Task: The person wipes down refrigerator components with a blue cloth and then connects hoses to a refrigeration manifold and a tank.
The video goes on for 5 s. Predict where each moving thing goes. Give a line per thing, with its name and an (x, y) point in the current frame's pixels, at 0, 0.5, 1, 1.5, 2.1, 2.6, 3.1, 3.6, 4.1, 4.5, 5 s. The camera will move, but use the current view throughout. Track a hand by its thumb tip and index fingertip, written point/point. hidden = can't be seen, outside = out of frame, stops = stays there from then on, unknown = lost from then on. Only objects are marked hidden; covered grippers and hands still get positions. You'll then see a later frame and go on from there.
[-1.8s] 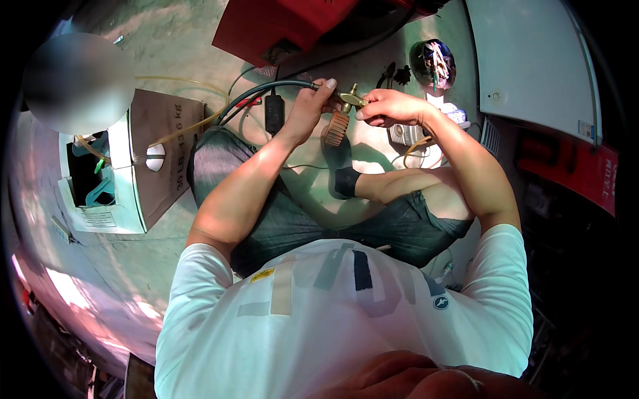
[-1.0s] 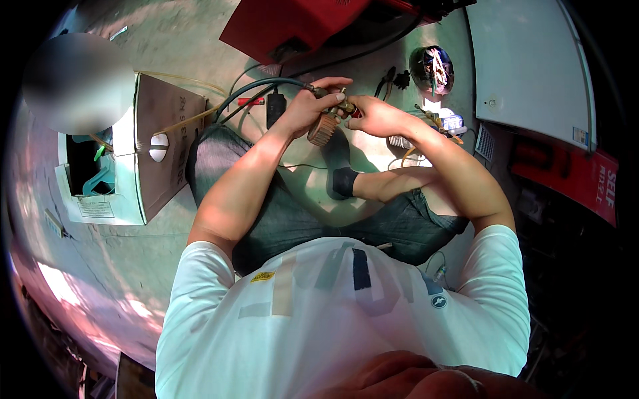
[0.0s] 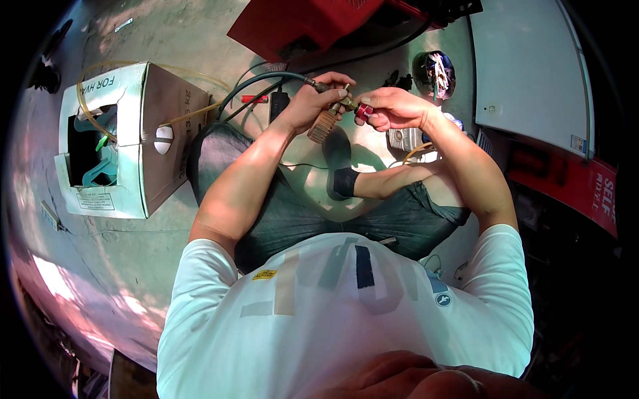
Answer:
brass manifold gauge with red knob and hoses: (334, 112) (334, 121) (329, 117) (324, 126) (320, 125) (320, 122) (321, 122) (323, 118) (331, 121) stops
left hand: (345, 92)/(352, 84) (351, 107)/(356, 91) (344, 106)/(347, 89) (342, 115)/(345, 99) (339, 113)/(340, 99) (338, 112)/(340, 98) (338, 111)/(339, 98) (339, 106)/(342, 95) (345, 106)/(349, 96) (341, 99)/(345, 92) (342, 100)/(345, 93)
right hand: (363, 100)/(348, 108) (344, 135)/(354, 132) (455, 15)/(446, 12) outside outside outside outside (455, 6)/(448, 9) (344, 136)/(348, 142) (339, 128)/(340, 123) (347, 128)/(346, 113)

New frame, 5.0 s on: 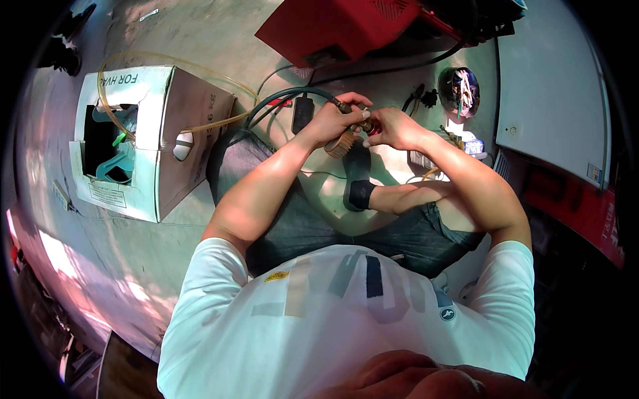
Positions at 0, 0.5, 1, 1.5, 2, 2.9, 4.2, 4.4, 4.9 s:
brass manifold gauge with red knob and hoses: (351, 132) (351, 132) (349, 132) (349, 125) (346, 130) (336, 132) stops
left hand: (366, 115)/(370, 107) (365, 116)/(370, 106) (365, 113)/(368, 105) (361, 102)/(363, 100) (356, 103)/(354, 112) (354, 111)/(353, 113) stops
right hand: (369, 143)/(369, 128) (369, 146)/(372, 131) (364, 142)/(370, 119) (377, 113)/(363, 126) (352, 147)/(358, 148) (477, 8)/(472, 5) (469, 4)/(468, 4) stops

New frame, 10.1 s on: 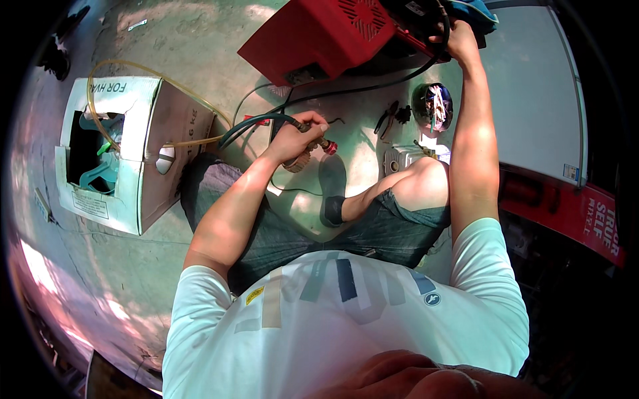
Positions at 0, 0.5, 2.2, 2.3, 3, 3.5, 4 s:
right hand: (435, 28)/(436, 24) (436, 24)/(435, 23) (430, 21)/(426, 25) (430, 21)/(426, 25) (426, 23)/(424, 24) stops

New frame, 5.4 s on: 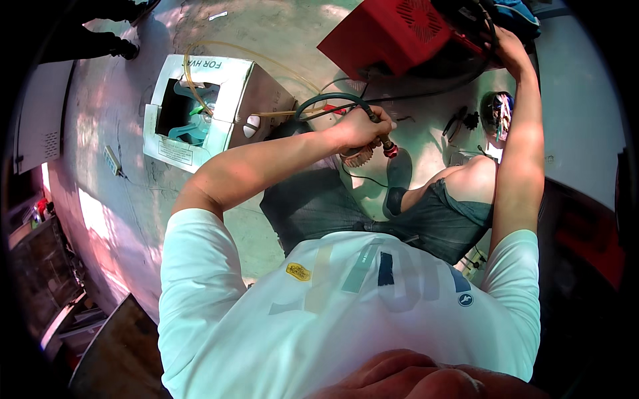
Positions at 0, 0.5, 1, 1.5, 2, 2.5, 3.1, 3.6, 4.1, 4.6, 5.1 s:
brass manifold gauge with red knob and hoses: (371, 144) (362, 130) (364, 133) (363, 140) (364, 143) (364, 146) stops
left hand: (395, 126)/(389, 129) (384, 118)/(380, 118) (386, 120)/(383, 120) (385, 127)/(382, 128) (386, 132)/(384, 132) (386, 134)/(382, 136) (389, 137)/(385, 138) stops

